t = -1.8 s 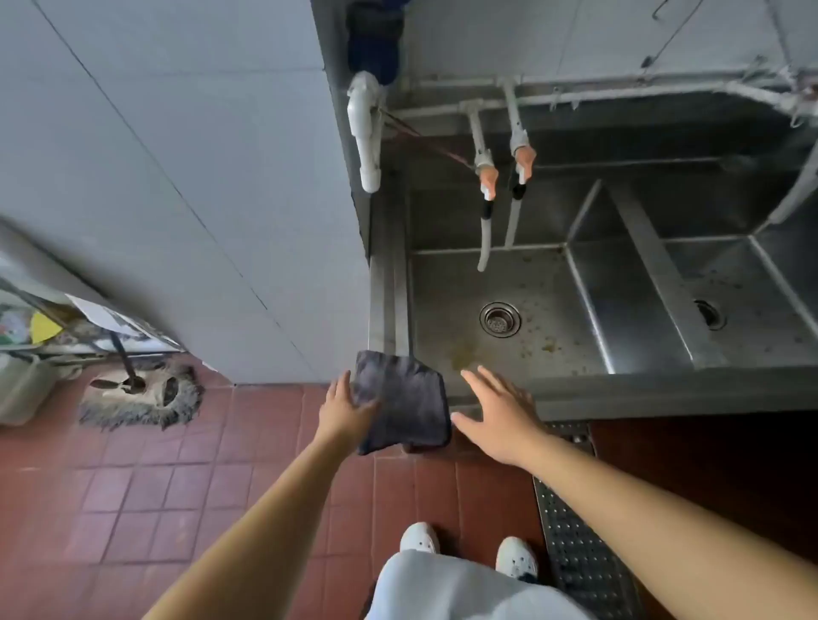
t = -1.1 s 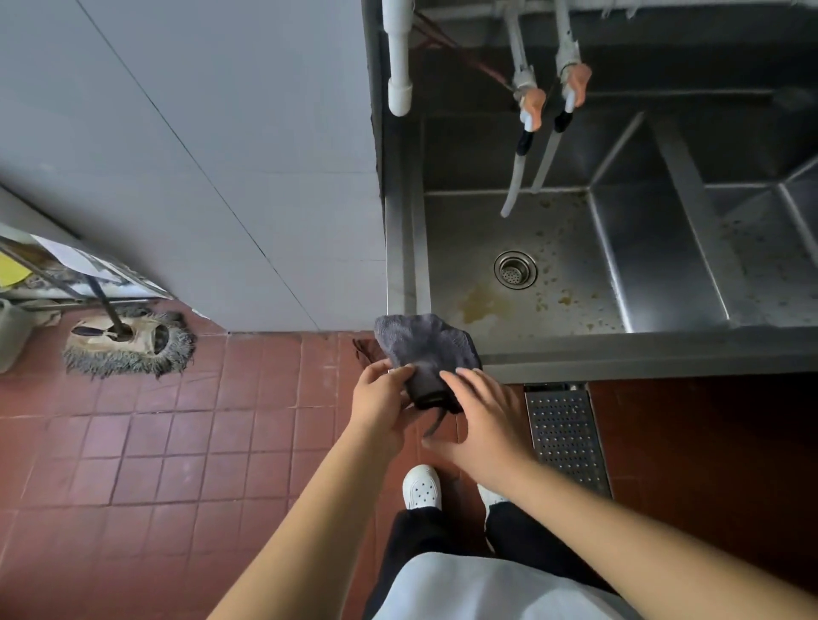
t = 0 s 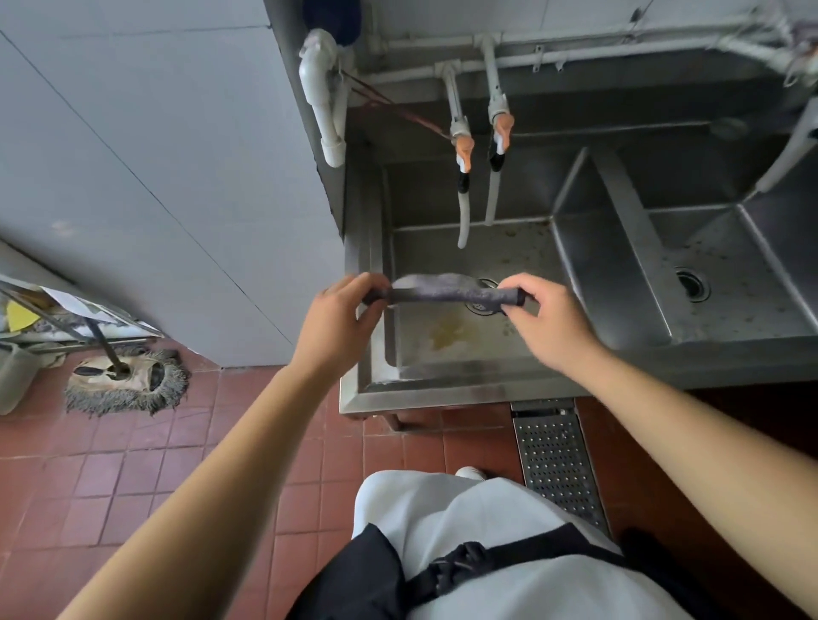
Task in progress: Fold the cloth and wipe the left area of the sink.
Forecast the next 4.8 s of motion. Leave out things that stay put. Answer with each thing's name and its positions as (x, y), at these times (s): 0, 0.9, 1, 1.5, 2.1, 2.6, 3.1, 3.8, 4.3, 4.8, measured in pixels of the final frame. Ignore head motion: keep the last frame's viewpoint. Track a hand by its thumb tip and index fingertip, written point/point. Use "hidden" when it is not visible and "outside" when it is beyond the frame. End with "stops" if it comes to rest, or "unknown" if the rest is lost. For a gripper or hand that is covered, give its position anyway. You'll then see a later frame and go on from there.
dark grey cloth: (445, 291) (448, 380) (448, 382) (464, 404) (464, 399) (451, 400) (455, 388) (490, 305) (451, 257) (427, 229)
left hand: (381, 302)/(387, 291) (410, 368)/(406, 353) (409, 396)/(405, 356) (407, 409)/(411, 377) (421, 400)/(423, 364) (443, 381)/(462, 326) (439, 340)/(443, 335) (483, 315)/(484, 306) unknown
right hand: (505, 311)/(493, 302) (497, 373)/(497, 369) (496, 372)/(492, 363) (494, 386)/(487, 366) (494, 386)/(484, 375) (452, 370)/(450, 342) (455, 420)/(453, 386) (495, 292)/(492, 280) (496, 290)/(495, 286) (491, 296)/(497, 273)

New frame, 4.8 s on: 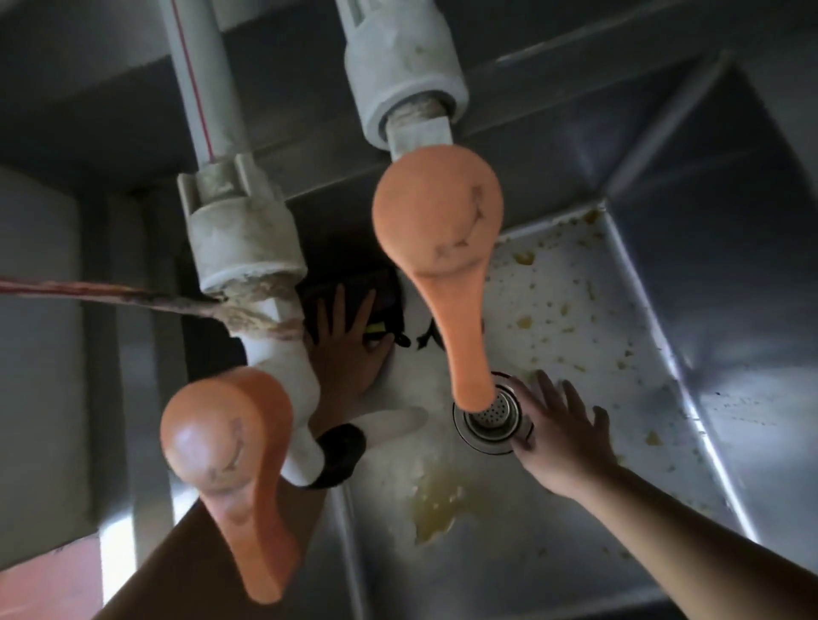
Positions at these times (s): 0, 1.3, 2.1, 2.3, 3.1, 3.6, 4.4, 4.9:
dark grey cloth: (358, 297) (371, 294) (416, 450) (365, 361) (364, 366) (410, 493) (277, 363) outside
left hand: (386, 334)/(365, 298) (399, 317)/(377, 296) (453, 478)/(439, 436) (403, 382)/(392, 349) outside outside/(192, 606) outside/(198, 601) outside/(197, 602)
right hand: (508, 430)/(512, 370) (507, 453)/(529, 384) (520, 466)/(524, 394) (490, 500)/(487, 428) (353, 407)/(333, 376) (457, 545)/(417, 521) (275, 372)/(270, 351) outside

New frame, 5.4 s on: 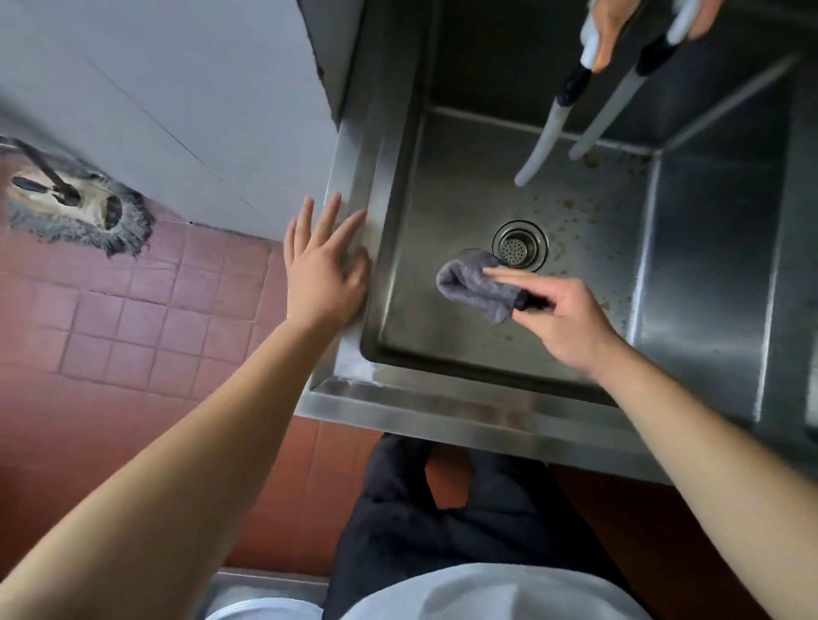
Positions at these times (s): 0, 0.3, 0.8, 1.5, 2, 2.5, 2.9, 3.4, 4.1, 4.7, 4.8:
dark grey cloth: (479, 286) (553, 282) (687, 277) (624, 323) (557, 287) (505, 289) (480, 262) (418, 293) (539, 322) (411, 305) (414, 304)
left hand: (363, 252)/(362, 214) (552, 336)/(521, 244) (651, 277)/(667, 244) (630, 320)/(627, 297) (565, 287)/(559, 273) (368, 328)/(331, 298) (359, 350)/(323, 316) stops
right hand: (507, 315)/(487, 275) (577, 280)/(556, 256) (690, 279)/(666, 272) (609, 351)/(595, 303) (552, 310)/(533, 268) (498, 282)/(494, 270) (485, 263)/(474, 256) (412, 335)/(388, 312) (560, 358)/(528, 346) (417, 339)/(390, 332) (429, 340)/(404, 337)

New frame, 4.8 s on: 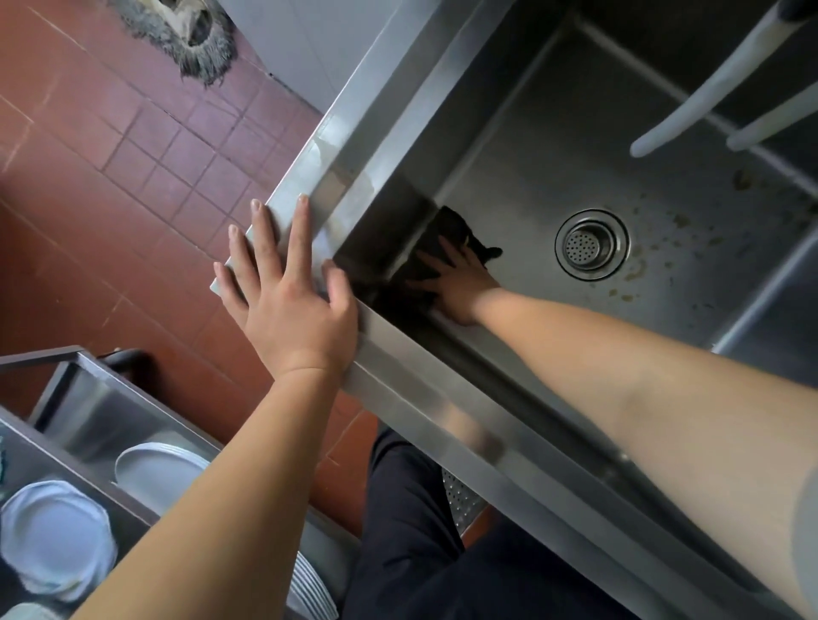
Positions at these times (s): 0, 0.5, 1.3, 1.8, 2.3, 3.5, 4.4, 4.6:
dark grey cloth: (437, 252) (567, 360) (761, 323) (622, 196) (643, 214) (673, 147) (747, 241) (812, 184)
left hand: (323, 267)/(298, 203) (326, 270)/(301, 205) (742, 325)/(795, 288) (614, 205)/(645, 178) (647, 252)/(659, 220) (713, 167)/(702, 132) (739, 262)/(746, 253) (808, 212)/outside
right hand: (434, 298)/(410, 283) (553, 378)/(543, 359) outside/(787, 298) outside outside outside outside outside

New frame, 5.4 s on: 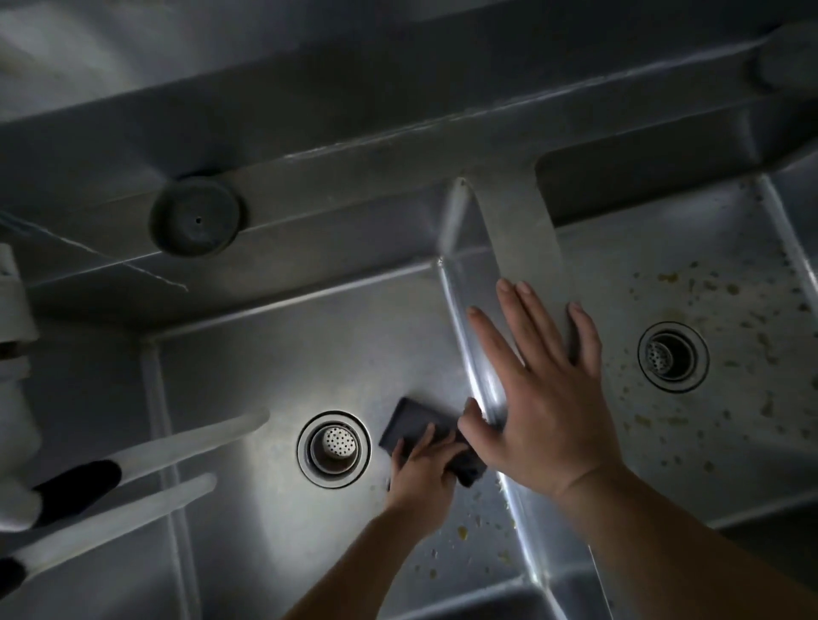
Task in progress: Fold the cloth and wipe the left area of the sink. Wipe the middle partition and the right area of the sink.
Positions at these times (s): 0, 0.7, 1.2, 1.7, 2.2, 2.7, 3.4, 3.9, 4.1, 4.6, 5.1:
dark grey cloth: (429, 435) (372, 354) (474, 510) (476, 529) (361, 511) (427, 493) (221, 542) (249, 581) (248, 506) (248, 462) (323, 586)
left hand: (452, 463)/(469, 442) (393, 382)/(396, 344) (479, 575)/(503, 547) (503, 606)/(529, 570) (336, 567)/(360, 556) (452, 539)/(456, 485) (268, 569)/(241, 526) outside/(286, 565) (293, 547)/(280, 492) (285, 489)/(285, 449) (318, 565)/(321, 530)
right hand: (471, 399)/(479, 310) (471, 396)/(481, 306) (469, 400)/(480, 307) (491, 564)/(500, 475) outside outside outside outside outside outside outside

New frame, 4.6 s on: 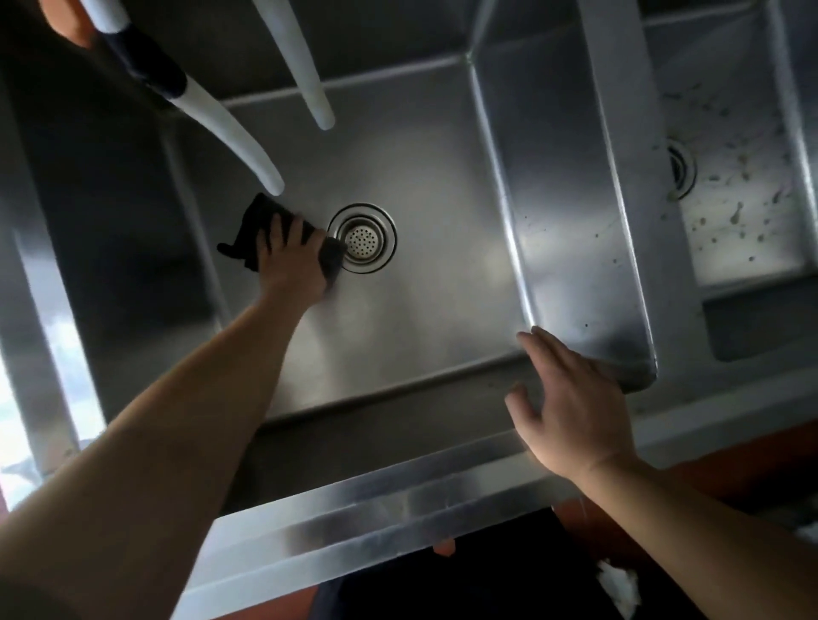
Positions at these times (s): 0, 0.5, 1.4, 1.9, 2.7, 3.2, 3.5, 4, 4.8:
dark grey cloth: (284, 238) (372, 312) (781, 358) (762, 376) (588, 46) (652, 303) (682, 319) (691, 290) (503, 298)
left hand: (321, 265)/(317, 233) (369, 293)/(369, 269) (783, 364)/(774, 362) (571, 421)/(526, 379) (625, 441)/(521, 376) (642, 442)/(524, 376) (627, 437)/(537, 379) (700, 323)/(690, 312) (510, 276)/(508, 287)
right hand: (518, 388)/(522, 344) (520, 389)/(527, 346) (817, 382)/(798, 314) (714, 393)/(706, 319) (583, 40)/outside (642, 319)/(647, 248) (710, 325)/(691, 264) (714, 326)/(709, 299) (626, 156)/(661, 119)

